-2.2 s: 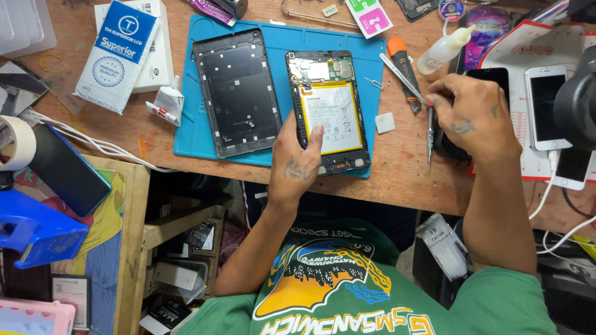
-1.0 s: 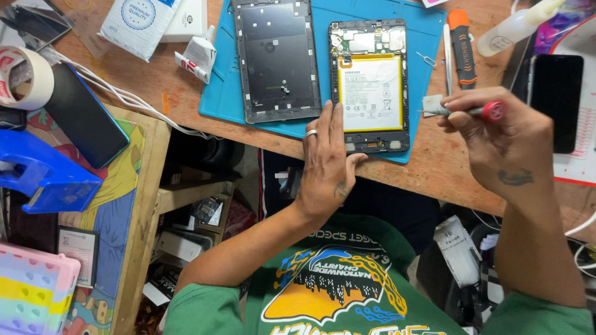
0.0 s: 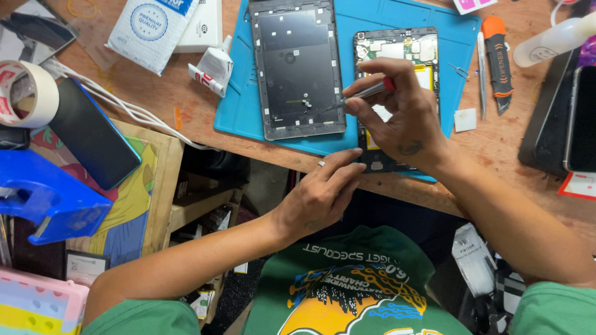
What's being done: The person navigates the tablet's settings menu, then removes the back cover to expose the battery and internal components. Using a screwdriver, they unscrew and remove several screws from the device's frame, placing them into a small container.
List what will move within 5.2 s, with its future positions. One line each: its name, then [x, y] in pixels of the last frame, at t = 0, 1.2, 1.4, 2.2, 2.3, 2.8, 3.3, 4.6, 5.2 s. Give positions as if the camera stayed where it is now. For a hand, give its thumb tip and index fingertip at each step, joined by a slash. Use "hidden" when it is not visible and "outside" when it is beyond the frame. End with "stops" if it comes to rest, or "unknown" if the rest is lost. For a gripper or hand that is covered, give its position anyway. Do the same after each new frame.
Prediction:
silver screwdriver with red cap: [365, 94] [470, 157] [468, 157] [467, 163] [464, 169] [432, 170] [425, 173] [434, 175] [357, 105]
left hand: [356, 183]/[363, 164] [367, 179]/[375, 164] [369, 176]/[375, 162] [370, 175]/[370, 161] [369, 175]/[370, 161] [362, 180]/[370, 163] [360, 180]/[371, 163] stops
right hand: [350, 103]/[366, 68] [461, 156]/[500, 124] [458, 156]/[497, 125] [456, 163]/[492, 136] [447, 171]/[485, 143] [426, 176]/[438, 153] [416, 180]/[432, 166] [414, 178]/[436, 160] [344, 115]/[367, 94]

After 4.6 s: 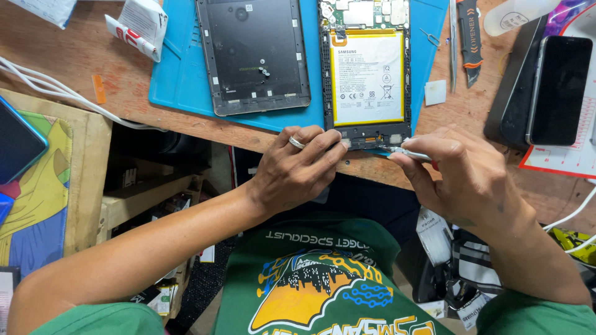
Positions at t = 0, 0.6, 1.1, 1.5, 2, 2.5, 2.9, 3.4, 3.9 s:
silver screwdriver with red cap: [412, 154] [327, 75] [311, 71] [419, 116] [426, 159] [424, 158] [402, 149] [394, 148] [400, 148]
right hand: [391, 159]/[417, 138] [314, 88]/[341, 61] [298, 79]/[322, 56] [401, 122]/[445, 95] [413, 161]/[457, 149] [411, 161]/[452, 147] [383, 165]/[407, 125] [391, 147]/[395, 135] [383, 149]/[397, 143]

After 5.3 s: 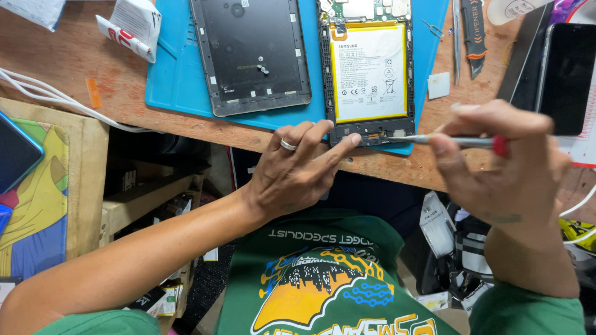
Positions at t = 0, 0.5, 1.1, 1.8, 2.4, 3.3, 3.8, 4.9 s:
silver screwdriver with red cap: [452, 140] hidden hidden hidden [416, 92] [317, 60] [338, 62] [373, 63]
left hand: [332, 162]/[355, 135] [334, 166]/[355, 137] [335, 166]/[356, 139] [332, 167]/[354, 138] [322, 151]/[325, 135] [246, 64]/[245, 52] [285, 84]/[273, 75] [301, 85]/[285, 78]
right hand: [436, 137]/[475, 108] [413, 193]/[400, 126] [411, 194]/[397, 128] [409, 192]/[397, 127] [406, 94]/[444, 75] [310, 65]/[329, 48] [335, 68]/[355, 41] [371, 63]/[400, 39]

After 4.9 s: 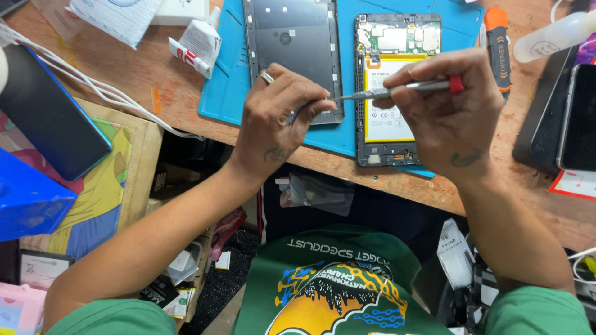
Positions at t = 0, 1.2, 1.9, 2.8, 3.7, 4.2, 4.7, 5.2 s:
silver screwdriver with red cap: [400, 90] [467, 145] [467, 142] [441, 148] [411, 148] stops
left hand: [335, 105]/[321, 99] [386, 149]/[382, 140] [394, 150]/[386, 140] [357, 156]/[367, 146] [362, 165]/[372, 151] [345, 161]/[353, 151] stops
right hand: [399, 90]/[425, 71] [458, 147]/[501, 129] [453, 145]/[500, 119] [420, 147]/[450, 127] [393, 160]/[412, 131] [412, 148]/[413, 124] [398, 161]/[415, 145] [413, 154]/[416, 133]

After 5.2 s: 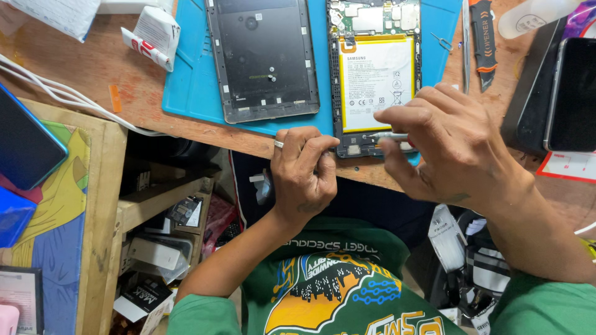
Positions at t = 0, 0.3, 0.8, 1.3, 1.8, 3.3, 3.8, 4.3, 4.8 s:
silver screwdriver with red cap: [389, 137] [390, 137] [413, 71] [334, 71] [340, 74] [399, 112] [400, 112] [403, 117] [394, 114]
left hand: [323, 151]/[331, 143] [322, 150]/[331, 141] [307, 145]/[312, 137] [295, 145]/[298, 136] [297, 138]/[295, 131] [327, 137]/[327, 128] [329, 138]/[331, 129] [343, 143]/[328, 113] [326, 138]/[328, 107]
right hand: [390, 141]/[391, 119] [386, 148]/[394, 125] [401, 79]/[433, 54] [320, 78]/[340, 57] [329, 83]/[350, 56] [392, 117]/[415, 91] [393, 118]/[419, 93] [386, 125]/[423, 95] [378, 121]/[403, 95]

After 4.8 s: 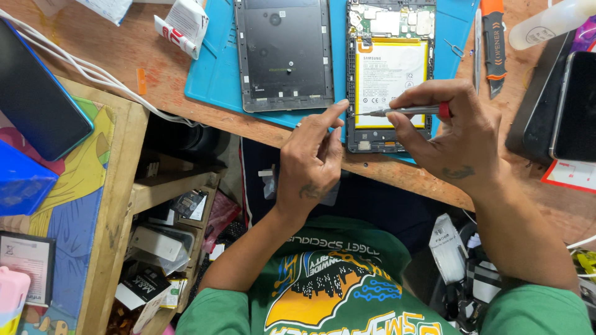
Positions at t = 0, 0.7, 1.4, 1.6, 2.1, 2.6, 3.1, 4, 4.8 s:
silver screwdriver with red cap: [407, 111] [370, 105] [372, 101] [383, 102] [371, 102] [371, 103] [324, 58] [351, 62] [435, 59]
left hand: [339, 132]/[344, 101] [335, 136]/[340, 99] [334, 131]/[336, 99] [336, 131]/[338, 99] [336, 131]/[338, 99] [335, 131]/[337, 100] [314, 126]/[301, 103] [303, 124]/[299, 114] [296, 75]/[291, 65]
right hand: [391, 117]/[417, 93] [353, 115]/[363, 84] [362, 113]/[377, 89] [354, 101]/[367, 88] [367, 111]/[376, 88] [353, 108]/[372, 87] [315, 67]/[336, 55] [340, 71]/[362, 56] [421, 64]/[455, 49]

